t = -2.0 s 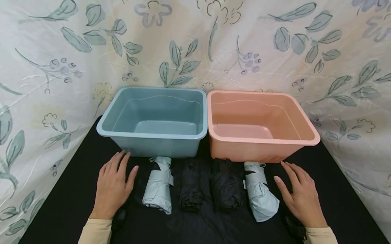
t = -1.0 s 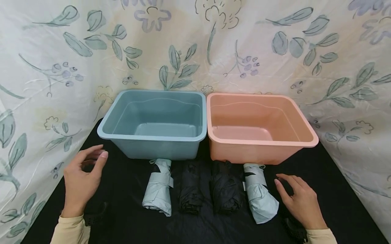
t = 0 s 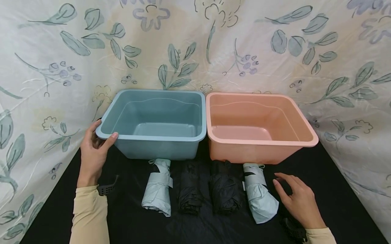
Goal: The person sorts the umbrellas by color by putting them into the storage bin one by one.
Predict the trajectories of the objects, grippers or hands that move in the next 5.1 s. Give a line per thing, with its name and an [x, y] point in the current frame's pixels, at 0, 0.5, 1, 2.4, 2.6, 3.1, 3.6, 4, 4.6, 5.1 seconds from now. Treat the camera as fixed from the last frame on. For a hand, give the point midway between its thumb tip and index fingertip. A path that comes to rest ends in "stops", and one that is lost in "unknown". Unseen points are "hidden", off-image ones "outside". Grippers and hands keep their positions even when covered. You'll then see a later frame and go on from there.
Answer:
light blue folded umbrella: [260, 194] [260, 194] [260, 192] [266, 193] [268, 191] [246, 170] [213, 144] [188, 127] [156, 109] [140, 110]
right hand: [277, 180] [269, 175] [259, 177] [262, 177] [266, 174] [245, 155] [213, 129] [187, 110] [156, 92] [141, 93]

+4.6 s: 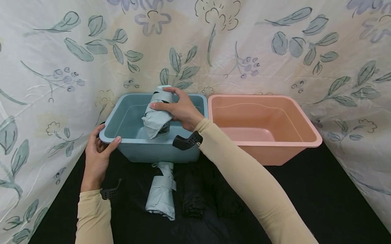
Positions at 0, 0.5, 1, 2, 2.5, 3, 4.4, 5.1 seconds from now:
light blue folded umbrella: [158, 113] [142, 114] [134, 116] [126, 120] [124, 122] [124, 124] [142, 132] [142, 132]
right hand: [158, 95] [144, 96] [136, 100] [126, 109] [123, 111] [123, 112] [128, 110] [144, 110]

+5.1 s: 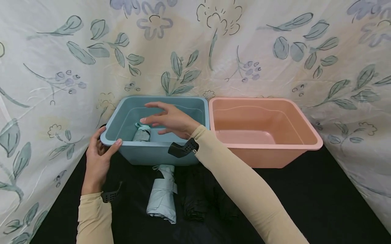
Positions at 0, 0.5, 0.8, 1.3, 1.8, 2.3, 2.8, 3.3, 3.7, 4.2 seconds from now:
thick black folded umbrella: [226, 203] [226, 203] [226, 203] [226, 203] [226, 203] [226, 203] [232, 196] [232, 195] [233, 191] [234, 188]
right hand: [145, 113] [170, 119] [189, 126] [224, 149] [244, 174] [233, 184] [224, 188] stops

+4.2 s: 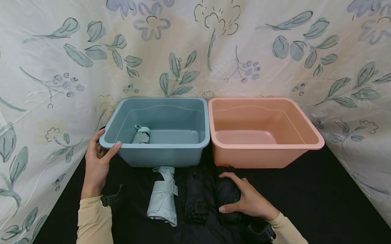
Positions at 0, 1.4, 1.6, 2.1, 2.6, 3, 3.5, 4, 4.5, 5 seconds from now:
thick black folded umbrella: [229, 195] [231, 193] [232, 194] [235, 197] [248, 190] [250, 161] [249, 130] [239, 117] [232, 118] [226, 123]
right hand: [221, 191] [228, 185] [229, 184] [233, 185] [246, 174] [251, 148] [248, 119] [237, 107] [228, 109] [222, 115]

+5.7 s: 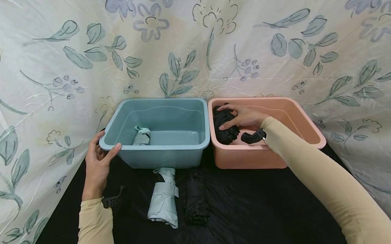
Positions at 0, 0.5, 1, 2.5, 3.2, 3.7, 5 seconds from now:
thick black folded umbrella: [225, 125] [225, 126] [225, 128] [223, 135] stops
right hand: [220, 119] [220, 120] [220, 121] [229, 118] [243, 129] [244, 155] [226, 180]

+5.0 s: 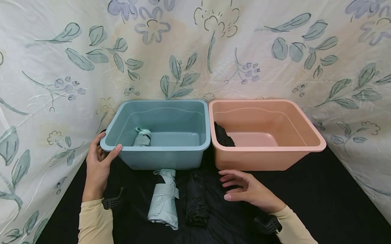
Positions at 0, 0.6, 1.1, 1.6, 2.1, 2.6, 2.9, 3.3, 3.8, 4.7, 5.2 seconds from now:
slim black folded umbrella: [197, 199] [197, 199] [197, 199] [195, 201] [192, 202] [190, 202] [188, 203] [187, 203] [188, 202] [205, 191] [217, 188]
right hand: [225, 184] [202, 189] [194, 189] [187, 192] [184, 195] [181, 196] [179, 198] [178, 199] [179, 197] [195, 185] [209, 180]

